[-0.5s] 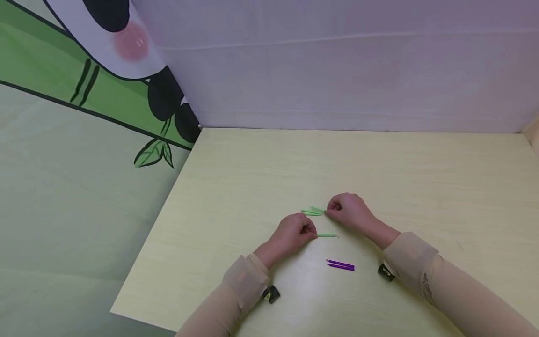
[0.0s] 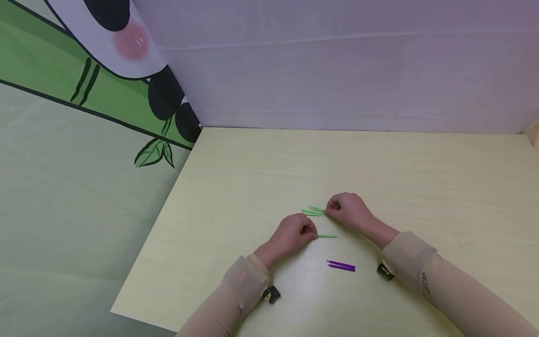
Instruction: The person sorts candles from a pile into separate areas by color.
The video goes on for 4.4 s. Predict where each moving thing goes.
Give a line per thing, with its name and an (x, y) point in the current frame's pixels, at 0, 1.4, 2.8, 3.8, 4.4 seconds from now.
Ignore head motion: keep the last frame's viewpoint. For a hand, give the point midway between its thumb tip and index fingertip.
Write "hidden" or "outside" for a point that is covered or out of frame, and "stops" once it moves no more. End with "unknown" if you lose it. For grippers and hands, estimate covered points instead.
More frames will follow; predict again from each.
green candle: (328, 236) (328, 235) (335, 224) (328, 234) (326, 231)
left hand: (308, 235) (310, 234) (317, 223) (309, 232) (307, 229)
right hand: (319, 212) (317, 210) (322, 199) (320, 212) (322, 214)

